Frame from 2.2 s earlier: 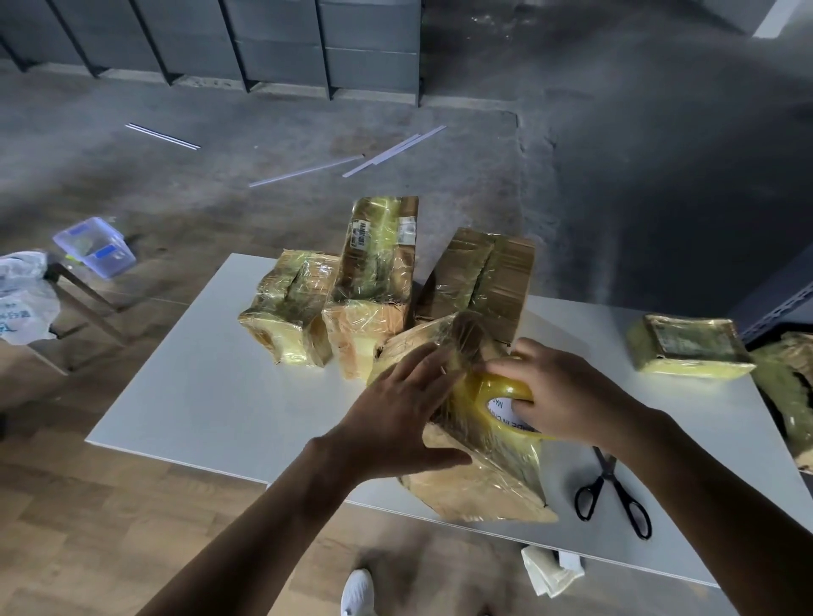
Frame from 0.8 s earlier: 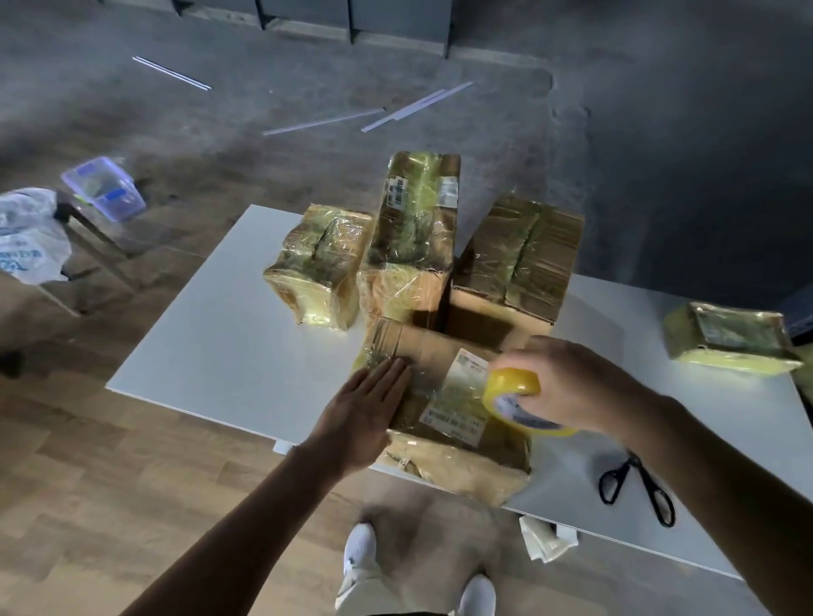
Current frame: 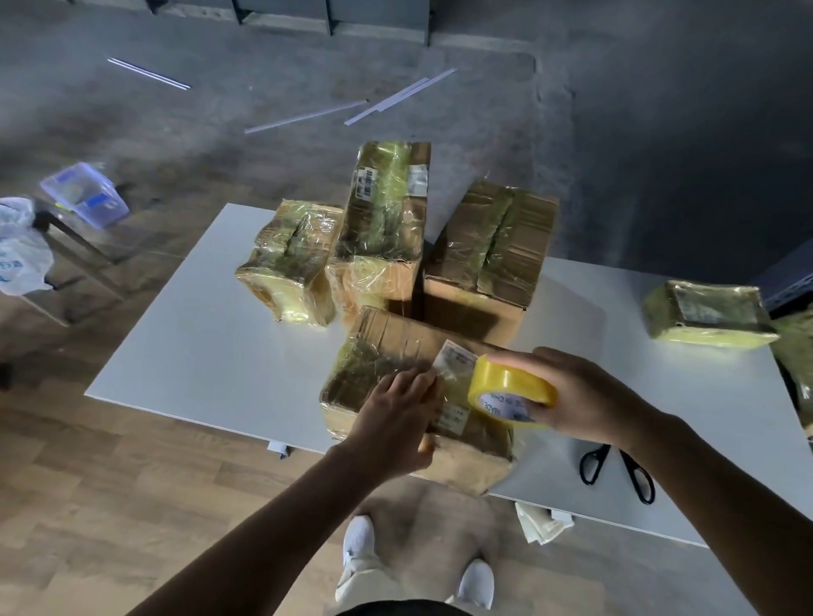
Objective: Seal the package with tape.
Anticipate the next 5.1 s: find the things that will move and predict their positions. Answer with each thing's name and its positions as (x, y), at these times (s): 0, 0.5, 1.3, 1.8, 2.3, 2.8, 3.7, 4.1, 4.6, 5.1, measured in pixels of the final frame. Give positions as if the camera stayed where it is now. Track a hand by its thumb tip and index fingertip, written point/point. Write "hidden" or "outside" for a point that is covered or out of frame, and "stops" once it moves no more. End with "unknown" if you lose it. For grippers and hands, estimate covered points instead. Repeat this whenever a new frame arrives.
taped cardboard box with white label: (417, 396) (423, 394) (421, 389) (424, 386) (435, 399) (425, 391) (414, 386) (412, 390) (422, 386) (416, 364)
yellow tape roll: (511, 391) (582, 439) (601, 410) (596, 425) (560, 459) (573, 454) (476, 312) (473, 320) (478, 324) (551, 351)
left hand: (433, 446)/(438, 384) (448, 452)/(481, 378) (494, 452)/(495, 386) (474, 432)/(463, 380) (494, 466)/(517, 414) (508, 439)/(528, 406) (391, 417)/(377, 315) (390, 412)/(386, 324) (399, 407)/(396, 322) (385, 384)/(419, 303)
right hand: (517, 410)/(490, 348) (540, 429)/(512, 387) (559, 416)/(573, 370) (560, 438)/(536, 387) (540, 460)/(524, 420) (539, 460)/(523, 415) (459, 314)/(443, 243) (469, 317)/(433, 255) (485, 322)/(446, 259) (539, 362)/(502, 308)

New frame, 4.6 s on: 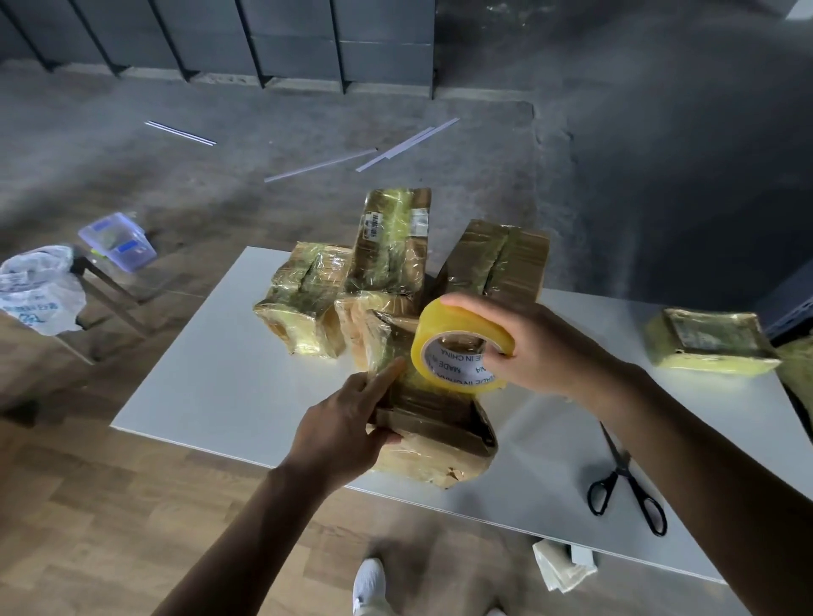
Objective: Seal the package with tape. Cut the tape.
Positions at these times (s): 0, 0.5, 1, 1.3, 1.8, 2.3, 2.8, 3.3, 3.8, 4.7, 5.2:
taped cardboard box with white label: (426, 413) (419, 392) (374, 414) (379, 423) (383, 417) (383, 417) (383, 417) (383, 417) (383, 417) (383, 412) (377, 412)
yellow tape roll: (460, 347) (530, 372) (554, 450) (556, 462) (585, 462) (597, 470) (602, 471) (573, 471) stops
black scissors: (622, 472) (622, 472) (622, 472) (622, 472) (622, 472) (662, 468) (660, 467) (684, 427) (666, 431) (532, 521) (505, 539)
left hand: (403, 432)/(398, 351) (389, 409)/(418, 333) (446, 435)/(454, 409) (467, 458)/(462, 416) (551, 522)/(554, 498) (580, 468)/(589, 445) (576, 465)/(595, 443) (624, 436)/(606, 434) (588, 431)/(589, 446) (462, 452)/(480, 432) (449, 465)/(474, 441)
right hand: (479, 349)/(439, 293) (533, 387)/(495, 337) (571, 460)/(534, 425) (572, 478)/(551, 442) (609, 465)/(604, 443) (622, 485)/(637, 472) (627, 502)/(635, 484) (646, 461)/(649, 447) (586, 440)/(581, 417) (506, 495)/(503, 510) (487, 513)/(481, 531)

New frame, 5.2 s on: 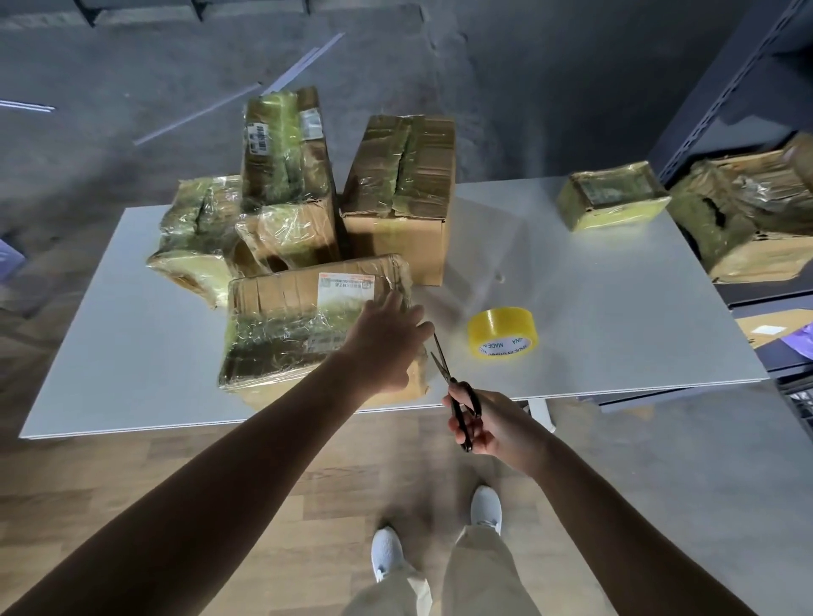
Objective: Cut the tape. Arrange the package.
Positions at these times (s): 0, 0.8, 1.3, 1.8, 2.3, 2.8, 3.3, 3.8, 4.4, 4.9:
taped cardboard box with white label: (318, 333) (316, 333) (314, 334) (315, 335) (316, 332) (400, 301) (394, 306) (453, 286) (478, 280) (467, 273)
black scissors: (453, 385) (441, 365) (448, 357) (481, 335) (553, 315) (595, 303) (609, 303) (607, 317) (581, 319) (600, 320)
left hand: (399, 357)/(419, 330) (396, 358)/(417, 327) (395, 360)/(417, 328) (392, 362)/(416, 330) (396, 354)/(418, 317) (442, 326)/(442, 278) (388, 347)/(361, 268) (497, 303)/(492, 241) (537, 299)/(547, 251) (528, 288)/(536, 237)
right hand: (444, 389)/(442, 407) (426, 370)/(423, 383) (431, 372)/(443, 387) (466, 343)/(472, 360) (531, 325)/(536, 330) (573, 313)/(577, 317) (590, 310)/(584, 328) (591, 324)/(583, 332) (580, 333)/(591, 325) (579, 242)/(563, 236)

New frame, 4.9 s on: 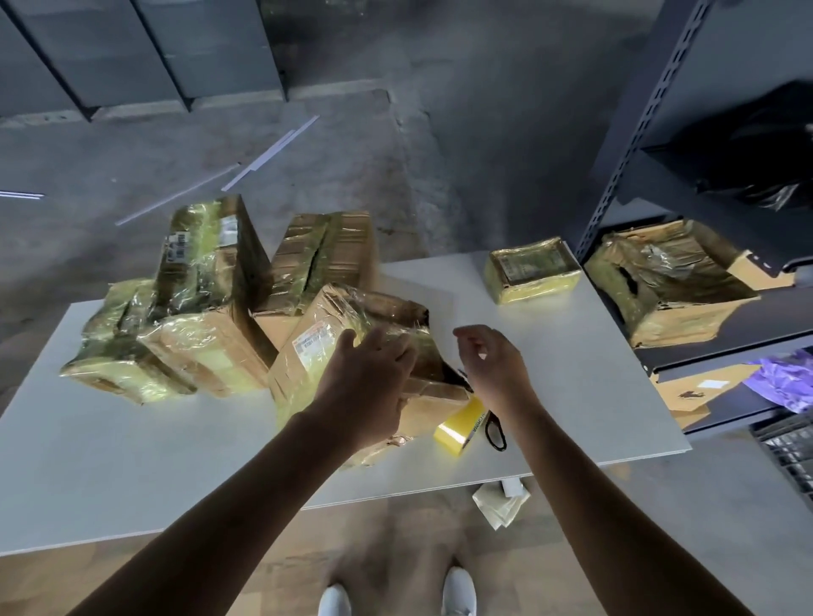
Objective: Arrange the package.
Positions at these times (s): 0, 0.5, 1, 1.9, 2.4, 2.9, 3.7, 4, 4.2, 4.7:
taped cardboard box with white label: (362, 371) (344, 385) (329, 386) (291, 394) (292, 389) (291, 393) (313, 402) (239, 405) (269, 404) (269, 404)
yellow tape roll: (460, 427) (460, 427) (460, 427) (460, 427) (460, 427) (460, 427) (460, 427) (460, 427) (462, 422) (469, 409)
left hand: (408, 389)/(415, 338) (342, 436)/(334, 379) (320, 425)/(314, 373) (216, 371)/(219, 369) (244, 398)/(204, 371) (234, 416)/(203, 372) (237, 406)/(222, 403) (283, 354)/(287, 342) (442, 432)/(453, 417) (478, 429)/(448, 406)
right hand: (464, 336)/(452, 329) (358, 330)/(392, 311) (336, 342)/(366, 331) (303, 367)/(304, 364) (338, 354)/(330, 357) (338, 371)/(324, 365) (335, 318)/(334, 307) (377, 330)/(380, 323) (444, 359)/(439, 348) (491, 380)/(482, 367)

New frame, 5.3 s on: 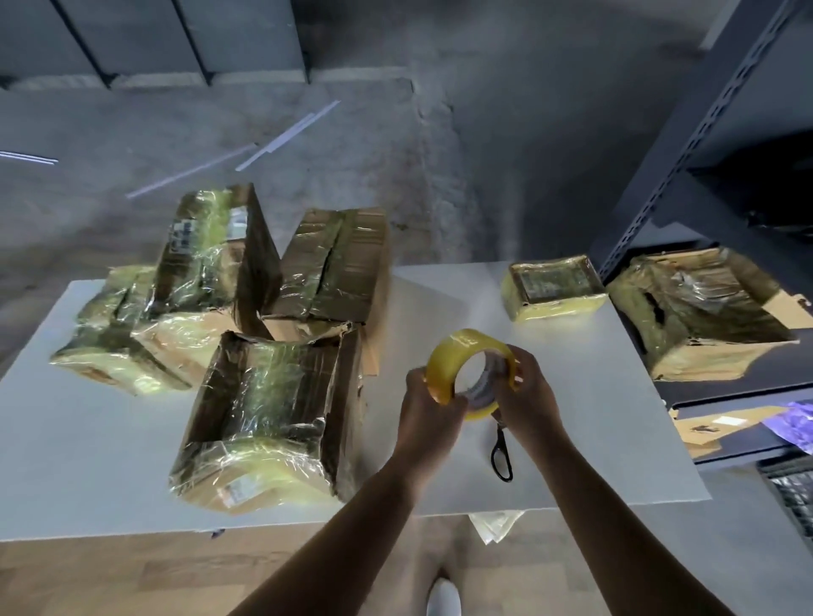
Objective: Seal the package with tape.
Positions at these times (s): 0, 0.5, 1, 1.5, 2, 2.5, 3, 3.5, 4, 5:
yellow tape roll: (471, 373) (457, 296) (371, 294) (318, 299) (284, 305) (297, 319) (304, 327) (299, 324) (298, 313) (300, 323)
left hand: (480, 392)/(460, 371) (435, 311)/(423, 294) (327, 298)/(347, 295) (282, 301)/(289, 277) (283, 301)/(282, 301) (254, 304)/(261, 290) (244, 315)/(256, 300) (250, 303)/(258, 300) (248, 331)/(266, 314) (254, 340)/(263, 357)
right hand: (491, 365)/(496, 349) (491, 298)/(501, 261) (388, 300)/(403, 255) (349, 318)/(347, 266) (304, 336)/(315, 272) (314, 353)/(319, 298) (320, 359)/(328, 303) (316, 347)/(328, 308) (332, 299)/(316, 291) (311, 335)/(317, 290)

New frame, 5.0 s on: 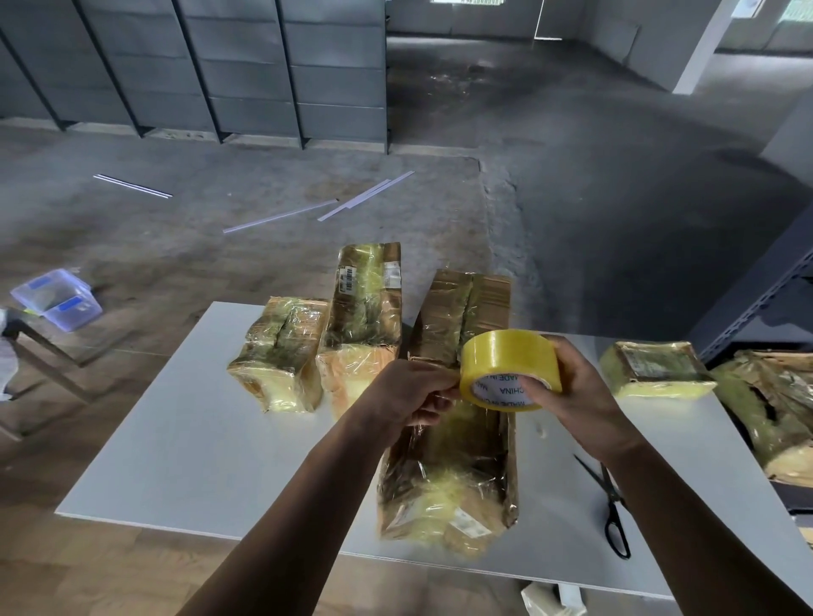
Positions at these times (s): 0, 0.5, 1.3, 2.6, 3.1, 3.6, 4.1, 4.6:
yellow tape roll: (511, 370) (512, 373) (554, 351) (566, 471) (545, 397) (514, 369) (504, 364) (482, 363)
left hand: (458, 378)/(460, 393) (458, 390)/(459, 397) (493, 350)/(492, 355) (517, 371)/(504, 372) (457, 341)/(451, 354) (385, 345)/(387, 362) (385, 337)/(391, 347) (364, 357)/(357, 364)
right hand: (517, 381)/(519, 344) (510, 389)/(527, 357) (556, 359)/(570, 333) (556, 448)/(578, 419) (532, 402)/(539, 353) (507, 379)/(478, 329) (506, 380)/(481, 342) (457, 354)/(430, 339)

